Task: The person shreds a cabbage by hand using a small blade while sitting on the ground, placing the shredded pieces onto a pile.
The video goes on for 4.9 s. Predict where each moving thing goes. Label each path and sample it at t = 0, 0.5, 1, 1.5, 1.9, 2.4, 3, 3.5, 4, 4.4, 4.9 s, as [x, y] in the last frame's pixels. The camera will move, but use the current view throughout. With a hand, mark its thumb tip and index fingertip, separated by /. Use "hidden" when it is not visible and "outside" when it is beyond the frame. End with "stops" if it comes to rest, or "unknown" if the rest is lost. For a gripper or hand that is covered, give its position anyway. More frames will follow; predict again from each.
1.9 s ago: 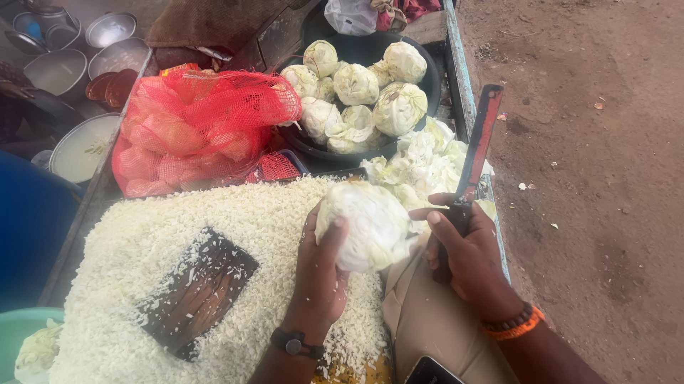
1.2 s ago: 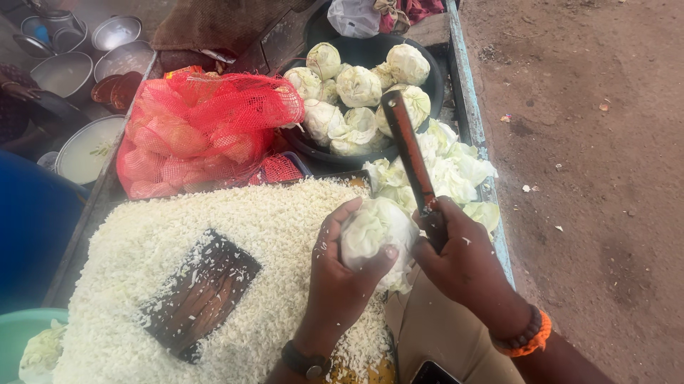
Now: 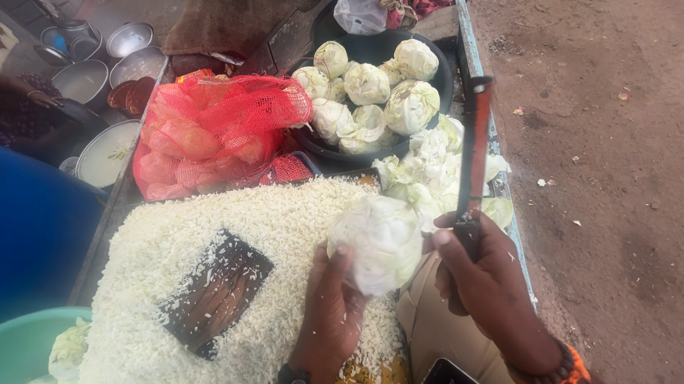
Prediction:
knife with orange-black blade: [470, 194] [457, 203] [478, 175] [437, 187] [437, 188] [501, 164] [563, 136] [587, 112] [429, 174] [419, 202] [408, 194]
pale cabbage head: [376, 243] [367, 240] [360, 236] [364, 228] [375, 230] [372, 224] [371, 258] [308, 295] [315, 277] [355, 258] [362, 266]
loose cabbage leaf: hidden hidden hidden hidden hidden [420, 217] [459, 204] [473, 157] [403, 187] hidden hidden
left hand: [339, 253]/[356, 227] [360, 253]/[332, 221] [325, 239]/[322, 219] [329, 233]/[326, 215] [380, 249]/[357, 215] [375, 242]/[356, 218] [360, 290]/[350, 237] [237, 279]/[334, 267] [288, 283]/[316, 248] [376, 302]/[319, 231] [358, 290]/[338, 226]
right hand: [440, 231]/[439, 228] [426, 251]/[434, 233] [439, 220]/[447, 206] [417, 234]/[416, 226] [409, 263]/[417, 224] [449, 227]/[453, 208] [494, 191]/[503, 170] [513, 151]/[529, 133] [435, 208]/[436, 186] [393, 264]/[404, 245] [403, 285]/[399, 253]

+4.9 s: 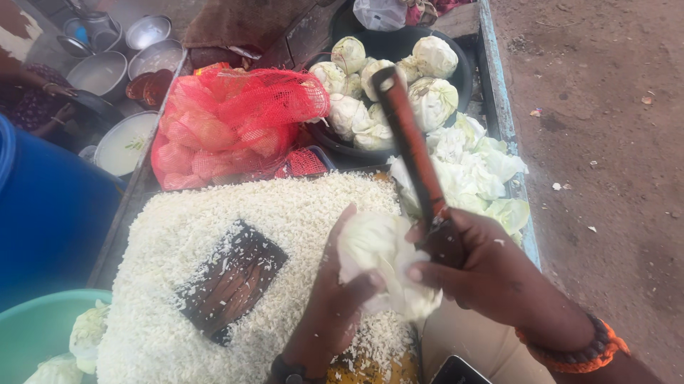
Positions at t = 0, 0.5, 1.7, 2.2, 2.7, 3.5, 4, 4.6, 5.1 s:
knife with orange-black blade: [425, 183] [530, 158] [465, 157] [458, 155] [428, 176] [430, 189] [458, 165] [456, 178] [444, 176]
pale cabbage head: [376, 254] [316, 228] [390, 231] [352, 214] [367, 217] [366, 225] [360, 219] [387, 240] [390, 249]
loose cabbage leaf: [413, 286] [451, 256] hidden hidden hidden hidden hidden hidden hidden
left hand: [373, 277]/[353, 215] [289, 230]/[313, 204] [402, 264]/[369, 208] [348, 224]/[322, 205] [381, 235]/[328, 205] [404, 242]/[339, 206] [339, 219]/[349, 204] [391, 250]/[382, 223] [413, 272]/[372, 246]
right hand: [418, 274]/[414, 242] [471, 231]/[481, 211] [434, 200]/[442, 223] [430, 193]/[435, 189] [391, 250]/[417, 217] [412, 235]/[418, 239] [425, 233]/[442, 201] [425, 226]/[429, 215] [420, 247]/[428, 224]

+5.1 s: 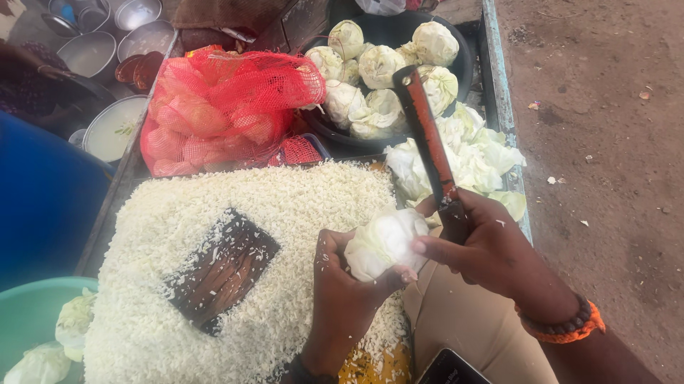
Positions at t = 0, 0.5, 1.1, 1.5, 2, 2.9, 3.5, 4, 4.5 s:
knife with orange-black blade: [440, 173] [473, 164] [436, 175] [443, 193] [430, 196] [468, 188] [418, 125] [333, 252] [376, 254]
pale cabbage head: [385, 245] [374, 245] [365, 237] [374, 250] [377, 261] [246, 296] [228, 313] [245, 344] [217, 365]
loose cabbage leaf: hidden hidden hidden hidden hidden [433, 240] [388, 177] hidden hidden
left hand: [408, 269]/[366, 242] [387, 261]/[355, 243] [380, 261]/[344, 241] [402, 283]/[348, 241] [398, 289]/[353, 247] [255, 335]/[223, 289] [173, 336]/[215, 294] outside/[218, 310] outside/[189, 330]
right hand: [415, 243]/[423, 221] [443, 226]/[447, 223] [412, 227]/[411, 212] [423, 234]/[416, 218] [427, 257]/[416, 227] [447, 251]/[421, 230] [402, 185]/[400, 177] [293, 352]/[307, 293] [395, 298]/[392, 257]

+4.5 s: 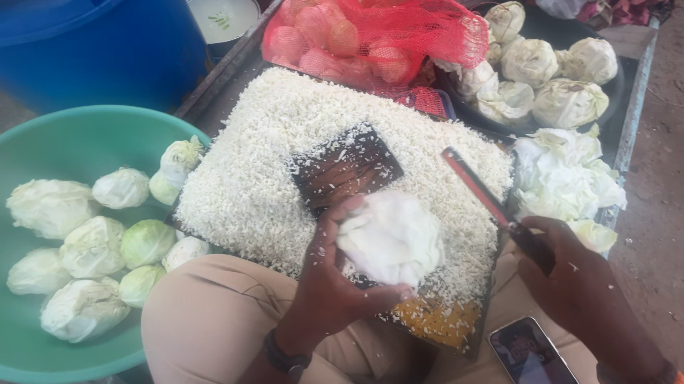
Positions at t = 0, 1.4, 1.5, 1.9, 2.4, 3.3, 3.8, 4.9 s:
pale cabbage head: [391, 239] hidden hidden hidden [323, 228] [299, 220] [277, 213] [259, 214]
black smartphone: [532, 357] hidden hidden hidden hidden [530, 360] [442, 354] [349, 357]
left hand: [400, 298]/[361, 202] [441, 125]/[425, 116] [441, 115]/[427, 112] [406, 115]/[412, 117] [277, 223]/[324, 194] [241, 246]/[286, 197] [218, 249]/[259, 195] [185, 248]/[257, 185]
right hand: [517, 261]/[525, 226] [587, 238]/[580, 229] [595, 233]/[594, 224] [590, 232]/[594, 222] [540, 304]/[572, 261] outside/[559, 342] outside/[471, 335] [373, 377]/[368, 325]

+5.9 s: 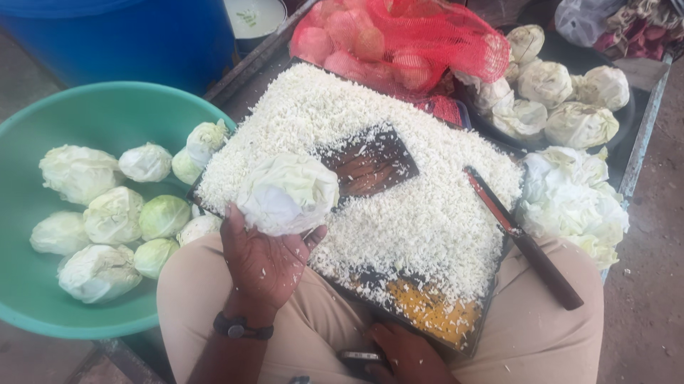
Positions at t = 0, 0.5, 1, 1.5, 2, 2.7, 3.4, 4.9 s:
knife with orange-black blade: [520, 237] [520, 237] [520, 237] [517, 237] [455, 229] [401, 169] [395, 175] [418, 122]
pale cabbage head: [286, 194] [286, 192] [298, 183] [378, 165] [378, 160] [375, 160] [379, 162] [354, 179]
left hand: [225, 204]/[277, 174] [227, 203]/[277, 171] [268, 198]/[292, 164] [384, 200]/[365, 137] [386, 188]/[355, 141] [379, 188]/[351, 148] [375, 194]/[388, 143] [365, 215]/[341, 144]
right hand: [375, 371]/[375, 342] [367, 372]/[371, 339] [414, 344]/[421, 313] [524, 263]/[537, 243] [461, 255]/[440, 248] [401, 195]/[416, 186] [403, 203]/[417, 196] [391, 169]/[409, 134]

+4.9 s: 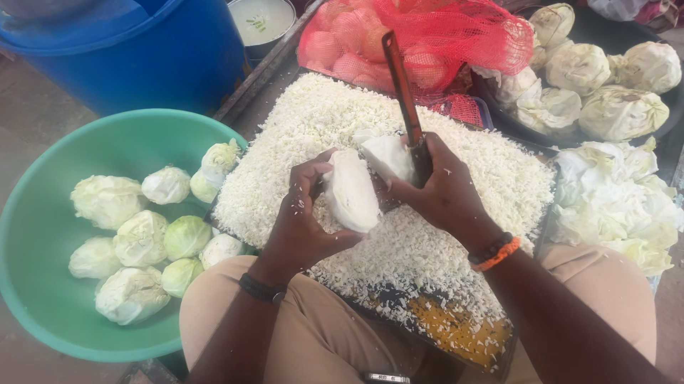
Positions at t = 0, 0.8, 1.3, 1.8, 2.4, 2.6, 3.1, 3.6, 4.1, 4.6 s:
knife with orange-black blade: [414, 128] [552, 152] [606, 178] [604, 195] [534, 210] [504, 229] [458, 242] [436, 237] [438, 241] [430, 231]
pale cabbage head: [352, 191] [377, 176] [372, 180] [372, 180] [372, 180] [372, 180] [373, 166] [371, 175] stops
cabbage half: [387, 157] [521, 164] [527, 172] stops
small cabbage scrap: hidden [366, 133] [367, 136] [257, 140] [193, 199] hidden hidden hidden hidden hidden
left hand: [360, 236]/[328, 165] [396, 201]/[384, 146] [361, 133]/[369, 121] [243, 140]/[245, 133] [193, 201]/[200, 192] [275, 183]/[282, 169] [382, 183]/[393, 152] [385, 178]/[388, 161] [385, 179]/[389, 161] [391, 169]/[385, 162]
right hand: [386, 184]/[404, 143] [513, 192]/[550, 154] [558, 205]/[579, 191] [562, 217]/[572, 200] [520, 240]/[528, 231] [503, 249]/[489, 231] [452, 282]/[464, 237] [439, 289]/[449, 242] [445, 290]/[450, 245] [443, 280]/[441, 235]

